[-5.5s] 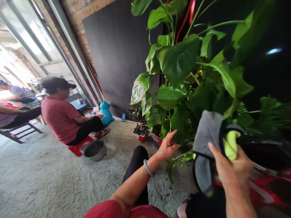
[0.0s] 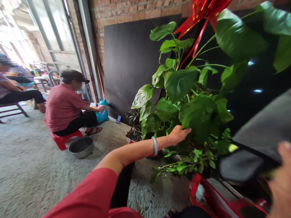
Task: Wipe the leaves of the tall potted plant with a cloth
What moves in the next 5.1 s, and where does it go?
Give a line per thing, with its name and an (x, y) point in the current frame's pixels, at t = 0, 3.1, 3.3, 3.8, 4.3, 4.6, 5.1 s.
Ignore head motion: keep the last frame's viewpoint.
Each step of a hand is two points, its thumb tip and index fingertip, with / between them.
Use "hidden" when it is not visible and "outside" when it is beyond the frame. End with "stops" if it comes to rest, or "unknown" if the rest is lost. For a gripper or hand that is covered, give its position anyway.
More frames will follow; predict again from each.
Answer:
grey and yellow cloth: hidden (158, 133) (178, 119) (172, 99) (172, 109) (157, 152) (143, 143)
left hand: (191, 129)/(192, 133) (162, 139)/(161, 135) (175, 129)/(174, 118) (168, 114)/(168, 99) (168, 123)/(168, 109) (155, 153)/(157, 145) (144, 144)/(146, 139)

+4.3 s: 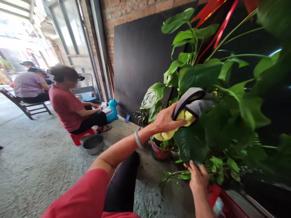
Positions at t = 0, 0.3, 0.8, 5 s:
grey and yellow cloth: (187, 110) (168, 159) (152, 147) (165, 153)
left hand: (183, 127)/(183, 111) (166, 160)/(169, 151) (154, 148)/(156, 142) (165, 158)/(164, 146)
right hand: (190, 159)/(192, 159) (195, 161)/(198, 163) (188, 165)/(190, 163) unknown

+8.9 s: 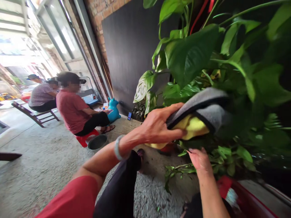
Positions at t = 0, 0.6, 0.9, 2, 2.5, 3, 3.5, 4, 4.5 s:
grey and yellow cloth: (196, 118) (225, 98) (216, 132) (246, 172) (242, 186) (252, 165) (259, 147) (251, 147) (250, 164)
left hand: (181, 133)/(187, 111) (209, 116)/(211, 96) (211, 133)/(212, 122) (219, 211)/(228, 161) (204, 195)/(224, 180) unknown
right hand: (191, 148)/(194, 139) (215, 126)/(215, 126) (204, 131)/(207, 133) (211, 184)/(222, 170) (218, 187)/(225, 183) unknown

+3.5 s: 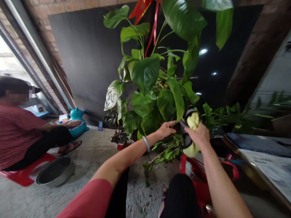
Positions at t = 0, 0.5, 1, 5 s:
grey and yellow cloth: (191, 128) (188, 130) (188, 139) (151, 124)
left hand: (175, 133)/(178, 122) (172, 134)/(175, 124) (167, 133)/(172, 124) (137, 128)/(136, 130)
right hand: (190, 127)/(196, 125) (185, 129)/(190, 126) (187, 139)/(192, 136) (147, 134)/(153, 129)

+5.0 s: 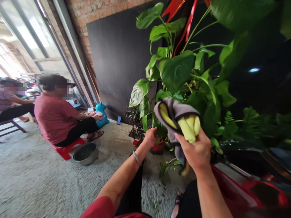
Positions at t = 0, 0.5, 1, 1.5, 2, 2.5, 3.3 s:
grey and yellow cloth: (179, 124) (181, 162) (215, 94) (183, 107) (183, 107) (166, 134) (187, 113)
left hand: (159, 126)/(158, 128) (152, 131)/(150, 126) (165, 109)/(164, 108) (167, 113)/(168, 114) unknown
right hand: (175, 134)/(181, 130) (181, 158)/(181, 150) (190, 109)/(197, 103) (179, 116)/(186, 110) (177, 116)/(186, 109) (166, 131)/(169, 128) (175, 126)/(183, 120)

